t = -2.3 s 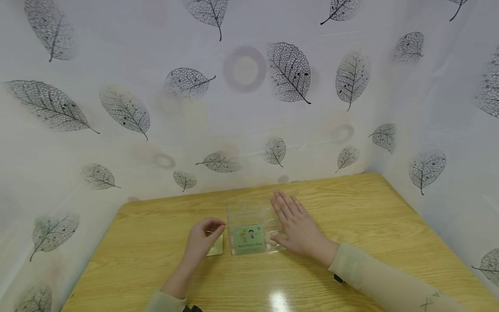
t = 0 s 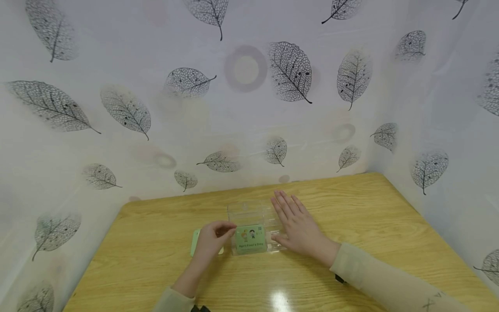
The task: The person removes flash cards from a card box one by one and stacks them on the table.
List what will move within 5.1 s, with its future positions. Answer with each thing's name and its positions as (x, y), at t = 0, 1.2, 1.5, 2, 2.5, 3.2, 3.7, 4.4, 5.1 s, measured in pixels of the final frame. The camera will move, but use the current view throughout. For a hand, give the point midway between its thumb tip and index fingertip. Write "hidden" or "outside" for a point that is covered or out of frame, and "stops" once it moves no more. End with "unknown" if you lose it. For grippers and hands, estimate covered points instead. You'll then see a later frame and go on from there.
green April Fool's Day flash card: (250, 238) (249, 237) (250, 237) (249, 236) (248, 236) (246, 235) (244, 232) (241, 229) (238, 229)
left hand: (235, 230) (235, 229) (235, 229) (235, 229) (233, 228) (232, 226) (230, 223) (226, 221) (223, 219)

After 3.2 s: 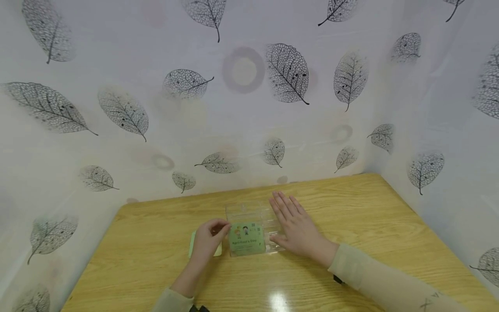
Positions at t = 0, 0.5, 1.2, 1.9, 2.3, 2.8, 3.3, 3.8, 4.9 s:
green April Fool's Day flash card: (244, 236) (242, 234) (239, 231) (236, 230) (234, 230) (232, 230) (229, 230) (226, 230) (218, 230)
left hand: (230, 227) (228, 224) (224, 222) (221, 220) (219, 220) (216, 220) (214, 220) (210, 220) (202, 221)

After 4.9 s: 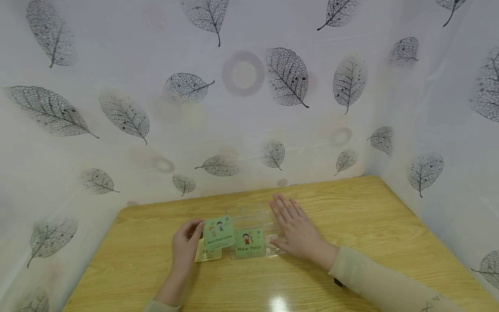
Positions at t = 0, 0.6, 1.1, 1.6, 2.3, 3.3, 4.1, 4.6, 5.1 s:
green April Fool's Day flash card: (218, 233) (215, 233) (212, 235) (211, 236) (210, 240) (206, 242) stops
left hand: (202, 224) (199, 224) (196, 225) (195, 226) (196, 229) (193, 231) stops

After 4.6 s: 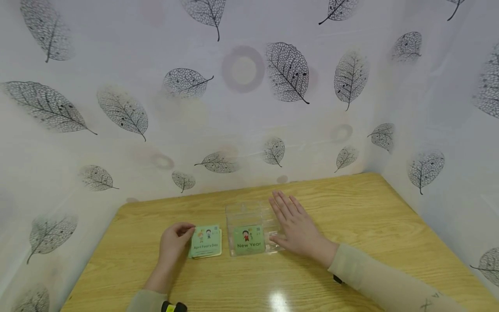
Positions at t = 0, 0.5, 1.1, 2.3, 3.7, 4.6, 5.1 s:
green April Fool's Day flash card: (206, 240) (192, 244) stops
left hand: (192, 229) (191, 228) (189, 225) (199, 223) (216, 225) (224, 226) (227, 227)

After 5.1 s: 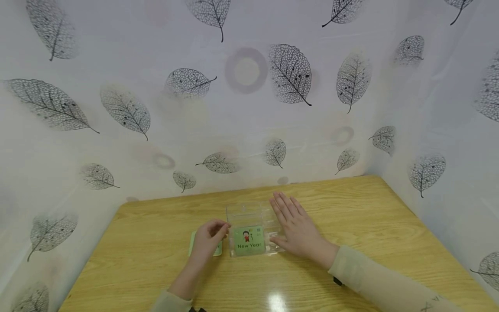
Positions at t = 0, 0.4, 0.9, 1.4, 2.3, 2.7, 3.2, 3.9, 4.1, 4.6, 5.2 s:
green New Year flash card: (249, 240) (249, 240) (249, 240) (249, 240) (246, 239) (246, 239) (245, 237) (244, 236) (244, 235) (243, 232) (240, 230)

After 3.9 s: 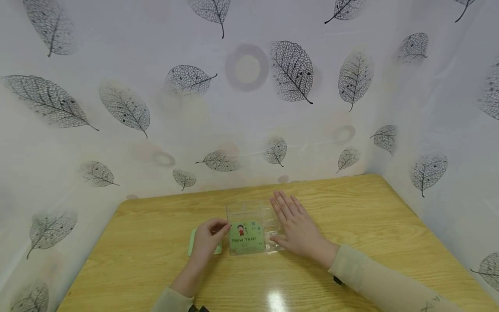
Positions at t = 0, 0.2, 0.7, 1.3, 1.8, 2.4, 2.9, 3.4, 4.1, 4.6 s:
green New Year flash card: (244, 235) (244, 234) (243, 231) (240, 229) (237, 228) (233, 228) (229, 227) (225, 228) (218, 230) (214, 230)
left hand: (229, 227) (229, 226) (226, 223) (224, 220) (221, 220) (216, 219) (213, 219) (208, 219) (202, 220) (198, 221)

